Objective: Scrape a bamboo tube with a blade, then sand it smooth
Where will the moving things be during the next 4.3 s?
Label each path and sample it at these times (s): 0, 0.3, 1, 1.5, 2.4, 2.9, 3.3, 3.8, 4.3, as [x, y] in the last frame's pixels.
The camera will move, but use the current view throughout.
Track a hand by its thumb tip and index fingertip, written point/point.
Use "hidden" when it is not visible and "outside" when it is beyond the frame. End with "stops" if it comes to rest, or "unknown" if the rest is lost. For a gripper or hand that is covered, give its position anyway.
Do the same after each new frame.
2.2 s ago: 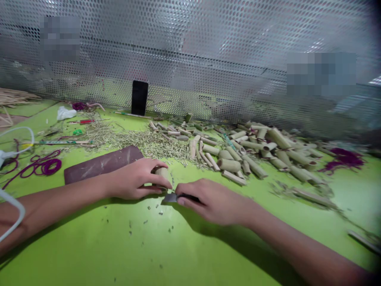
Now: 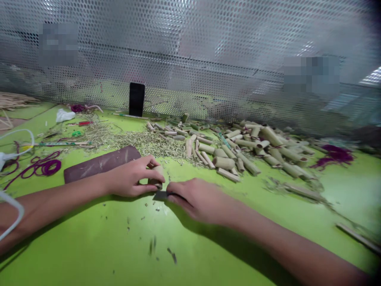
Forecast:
short bamboo tube: [157, 177] [159, 179] [158, 178] [161, 180] [157, 178] [152, 159] [151, 163] [155, 183] [157, 187]
black-handled knife: [170, 196] [169, 180] [175, 197] [171, 180] [176, 173] [179, 169] [177, 173] stops
left hand: [157, 189]/[164, 185] [159, 192]/[167, 170] [159, 191]/[165, 185] [160, 192]/[167, 176] [156, 192]/[166, 165] [150, 172]/[154, 141] [153, 173]/[151, 157] [154, 194]/[162, 177] [155, 197]/[171, 178]
right hand: [169, 196]/[172, 202] [170, 181]/[170, 184] [172, 193]/[178, 201] [169, 182]/[170, 187] [176, 173]/[174, 179] [179, 169]/[177, 174] [176, 172]/[176, 178] stops

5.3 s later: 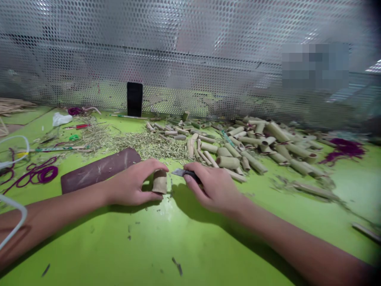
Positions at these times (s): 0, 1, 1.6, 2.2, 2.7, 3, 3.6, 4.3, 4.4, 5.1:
short bamboo tube: [160, 183] [159, 187] [165, 187] stops
black-handled knife: [186, 174] [169, 183] [173, 181] [177, 186] [179, 187] [176, 182] [179, 190] [173, 181] [173, 180] [180, 190]
left hand: [164, 196]/[170, 174] [164, 197]/[171, 182] [164, 199]/[169, 178] [167, 196]/[174, 183] [164, 200]/[169, 175] [166, 199]/[169, 179] [168, 199]/[171, 191] [165, 200]/[171, 176] [164, 199]/[169, 178] [164, 199]/[173, 185]
right hand: [185, 175]/[181, 175] [170, 186]/[170, 189] [172, 183]/[174, 187] [175, 187]/[177, 194] [175, 188]/[180, 196] [174, 184]/[177, 191] [175, 192]/[180, 198] [174, 184]/[175, 190] [173, 183]/[174, 189] [174, 192]/[178, 198]

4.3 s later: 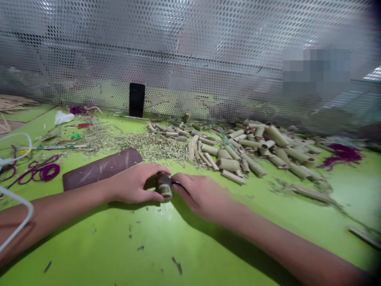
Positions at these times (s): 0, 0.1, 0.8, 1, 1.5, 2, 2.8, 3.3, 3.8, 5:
black-handled knife: [173, 182] [173, 181] [180, 190] [184, 193] [177, 187] [178, 190] [175, 183] [179, 198] [174, 179] [180, 181]
left hand: [165, 200]/[171, 177] [165, 199]/[169, 178] [164, 200]/[173, 185] [163, 200]/[175, 184] [165, 200]/[174, 176] [167, 200]/[173, 189] [164, 199]/[168, 184] [164, 196]/[170, 186] [163, 196]/[166, 179] [162, 197]/[169, 170]
right hand: [175, 185]/[175, 190] [173, 184]/[174, 189] [174, 192]/[178, 199] [178, 195]/[182, 202] [173, 187]/[174, 195] [172, 192]/[175, 199] [173, 187]/[175, 194] [174, 200]/[177, 207] [172, 182]/[174, 189] [177, 183]/[179, 189]

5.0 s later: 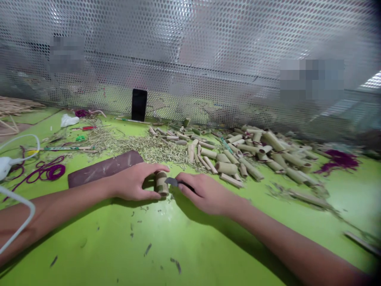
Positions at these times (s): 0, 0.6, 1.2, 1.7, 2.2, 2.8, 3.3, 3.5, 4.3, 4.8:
black-handled knife: [180, 184] [174, 185] [174, 182] [171, 182] [171, 182] [174, 183] [173, 182] [173, 184] [173, 186] [176, 191]
left hand: [162, 198]/[169, 172] [163, 198]/[167, 174] [163, 198]/[168, 176] [163, 198]/[169, 176] [164, 201]/[166, 177] [165, 200]/[167, 178] [163, 197]/[166, 180] [162, 197]/[168, 183] [161, 199]/[168, 184] [161, 198]/[170, 189]
right hand: [177, 185]/[178, 191] [172, 187]/[170, 185] [171, 184]/[168, 184] [171, 185]/[168, 186] [172, 184]/[168, 185] [173, 186]/[172, 186] [172, 185]/[172, 187] [172, 188]/[172, 189] [172, 190]/[170, 188] [177, 198]/[177, 198]

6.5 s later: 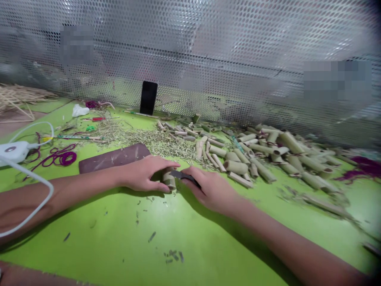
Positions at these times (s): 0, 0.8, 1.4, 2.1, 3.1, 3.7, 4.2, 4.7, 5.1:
black-handled knife: [184, 176] [184, 185] [181, 175] [187, 183] [188, 190] [183, 176] [185, 183] [191, 185] [183, 178]
left hand: [171, 193]/[181, 167] [170, 192]/[176, 184] [170, 191]/[176, 170] [169, 190]/[179, 172] [171, 191]/[175, 186] [174, 194]/[178, 174] [174, 193]/[179, 181] [171, 190]/[179, 173] [174, 194]/[179, 175]
right hand: [183, 179]/[181, 179] [182, 190]/[183, 194] [180, 178]/[179, 180] [185, 185]/[183, 186] [184, 193]/[184, 196] [182, 180]/[181, 183] [184, 186]/[183, 189] [185, 187]/[187, 189] [181, 180]/[179, 182]

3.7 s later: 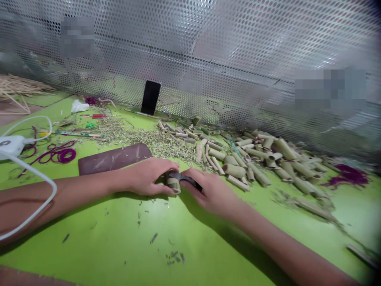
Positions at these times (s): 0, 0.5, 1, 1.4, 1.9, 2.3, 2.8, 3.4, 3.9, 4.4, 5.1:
black-handled knife: [183, 178] [185, 185] [191, 187] [183, 180] [185, 187] [187, 181] [184, 186] [180, 177] [181, 176] [185, 183] [182, 181]
left hand: [174, 196]/[179, 175] [174, 194]/[180, 183] [172, 192]/[180, 175] [175, 196]/[180, 176] [173, 194]/[177, 184] [173, 194]/[179, 173] [174, 194]/[178, 184] [173, 190]/[179, 171] [173, 190]/[177, 175] [171, 193]/[180, 180] [170, 194]/[177, 178]
right hand: [183, 181]/[181, 184] [184, 188]/[183, 191] [186, 189]/[187, 191] [182, 182]/[179, 183] [183, 189]/[183, 192] [185, 183]/[183, 184] [182, 188]/[181, 190] [180, 179]/[177, 179] [181, 179]/[179, 180] [183, 187]/[183, 189] [180, 183]/[178, 185]

